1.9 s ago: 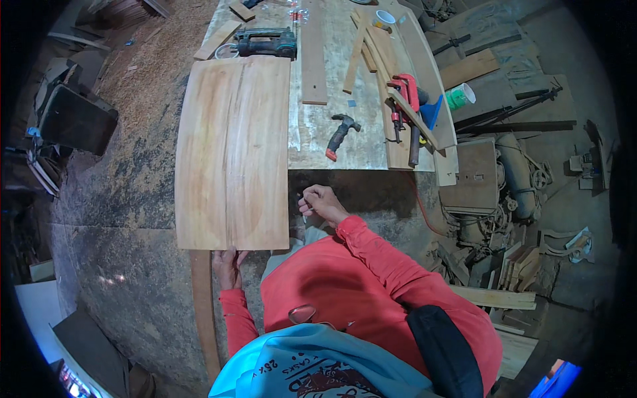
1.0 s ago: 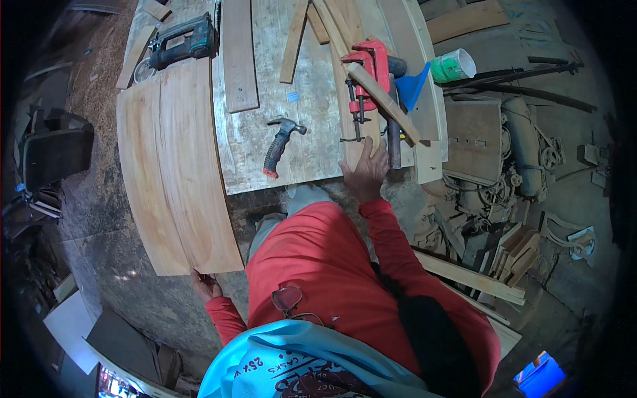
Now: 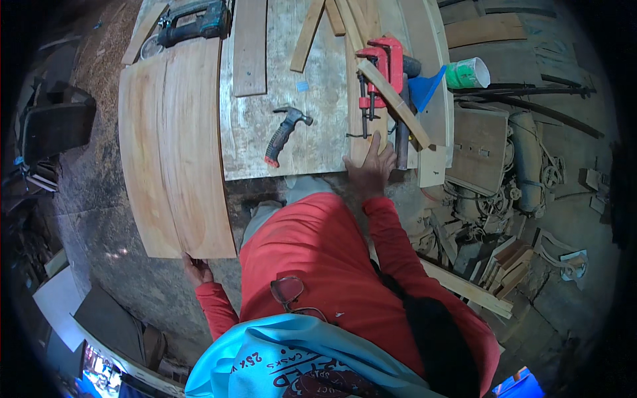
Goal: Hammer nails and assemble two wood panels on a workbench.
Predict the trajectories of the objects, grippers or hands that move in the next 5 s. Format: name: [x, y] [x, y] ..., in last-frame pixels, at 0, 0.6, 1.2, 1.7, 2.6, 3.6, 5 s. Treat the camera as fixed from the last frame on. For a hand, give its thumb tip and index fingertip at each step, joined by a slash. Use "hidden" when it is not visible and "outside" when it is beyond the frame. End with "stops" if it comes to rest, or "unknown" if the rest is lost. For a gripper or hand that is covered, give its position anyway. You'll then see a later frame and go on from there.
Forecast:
wide joined wooden panel: [172, 149] [175, 148] [177, 150] [175, 149] [171, 158] [177, 158] [167, 185]
left hand: [181, 254]/[187, 246] [183, 252]/[186, 244] [186, 247]/[183, 240] [190, 250]/[186, 243] [199, 256]/[200, 246] [198, 256]/[193, 249] [178, 289]/[186, 291]
right hand: [349, 160]/[379, 133] [349, 168]/[383, 147] [353, 158]/[386, 140] [366, 147]/[385, 133] [347, 40]/[353, 19] [348, 32]/[358, 13] [267, 134]/[244, 103]

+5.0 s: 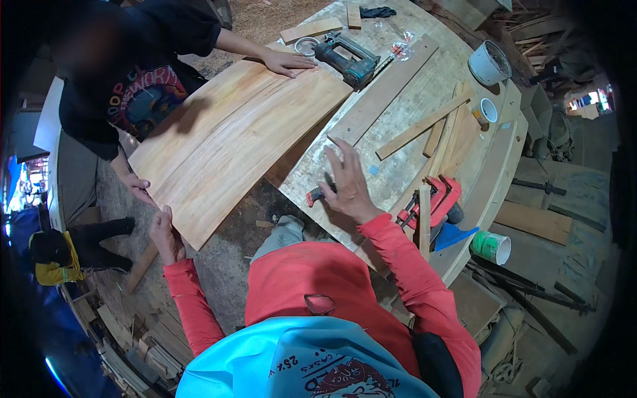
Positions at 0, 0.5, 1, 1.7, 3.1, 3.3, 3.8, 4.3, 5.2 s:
wide joined wooden panel: [233, 141] [205, 124] [148, 59] [198, 0] [189, 30] [189, 29] [186, 26] [206, 22] outside
left hand: [166, 207]/[170, 216] [129, 183]/[135, 175] [90, 114]/[84, 74] [206, 28]/outside unknown
right hand: [327, 179]/[333, 145] [292, 149]/[286, 104] [282, 112]/[243, 68] [270, 106]/[249, 58] [256, 100]/[233, 64] [257, 99]/[234, 65] [258, 101]/[236, 65] [258, 97]/[252, 79] [271, 89]/[273, 73]

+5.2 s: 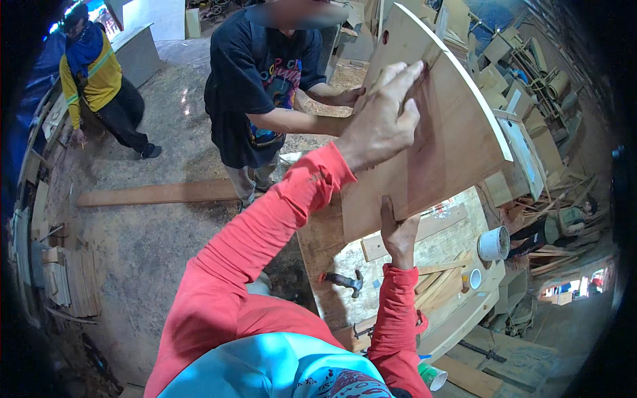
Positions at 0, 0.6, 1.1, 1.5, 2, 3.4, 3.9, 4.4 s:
wide joined wooden panel: [423, 134] [423, 147] [288, 172] [269, 199] [294, 200] stops
left hand: [408, 100]/[416, 66] [456, 54]/[441, 64] [202, 81]/[208, 79] [172, 183]/[175, 174] [219, 211]/[220, 208] [229, 223]/[234, 221] [229, 224]/[233, 220] [227, 218]/[228, 215]
right hand: [385, 199]/[391, 189] [377, 198]/[389, 180] [288, 224]/[296, 180] [267, 243]/[259, 210] [286, 242]/[280, 221] [293, 261]/[294, 236] unknown

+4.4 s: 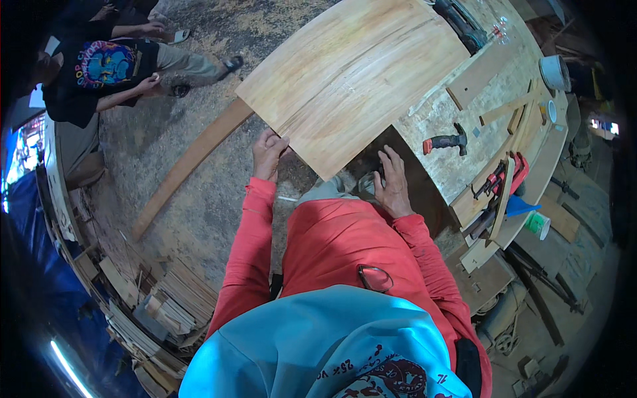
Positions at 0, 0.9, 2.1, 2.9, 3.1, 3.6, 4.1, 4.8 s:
left hand: [284, 137]/[282, 131] [280, 137]/[282, 132] [280, 133]/[283, 133] [283, 137]/[284, 128] [281, 140]/[283, 131] [281, 136]/[282, 131] [280, 135]/[277, 133] [270, 133]/[276, 137]
right hand: [380, 174]/[383, 152] [382, 184]/[385, 167] [369, 170]/[370, 160] [385, 144]/[378, 136] [381, 144]/[373, 137] [374, 146]/[366, 142] [370, 145]/[362, 142] [367, 148]/[361, 144]

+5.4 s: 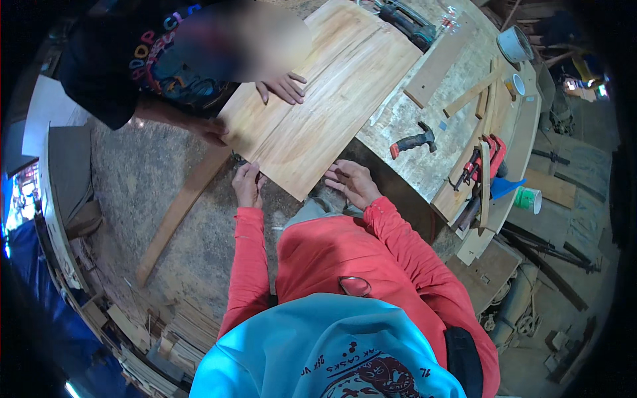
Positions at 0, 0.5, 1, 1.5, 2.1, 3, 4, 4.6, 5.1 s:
left hand: [254, 164]/[254, 166] [259, 165]/[259, 161] [257, 163]/[261, 158] [252, 172]/[258, 166] [263, 187]/[274, 179] [255, 186]/[271, 181] [222, 156]/[242, 156] [218, 181]/[238, 180] [225, 172]/[244, 171]
right hand: [340, 166]/[335, 163] [341, 164]/[332, 165] [330, 168]/[327, 169] [331, 174]/[324, 173] [367, 177]/[361, 174] [363, 163]/[360, 153] [310, 169]/[310, 165] stops

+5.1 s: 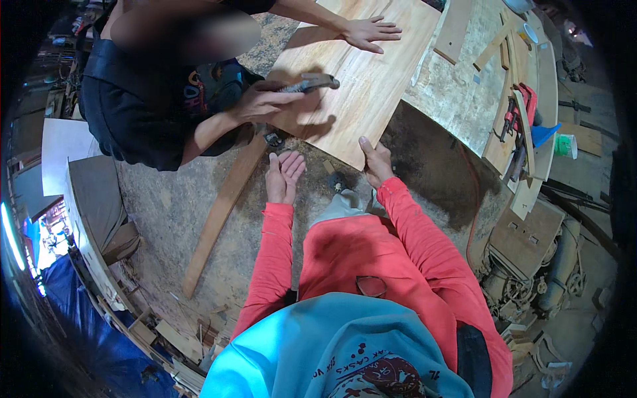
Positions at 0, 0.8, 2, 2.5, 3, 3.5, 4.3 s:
wide joined wooden panel: [350, 72] [351, 68] [346, 67] [352, 71] [318, 55] outside hidden
left hand: [271, 155]/[291, 152] [270, 159]/[289, 156] [306, 132]/[311, 129] [303, 133]/[303, 129] [269, 123]/[271, 81] unknown
right hand: [361, 138]/[359, 135] [363, 137]/[360, 133] [370, 134]/[367, 136] [373, 142]/[367, 138] [443, 119]/[393, 107] unknown

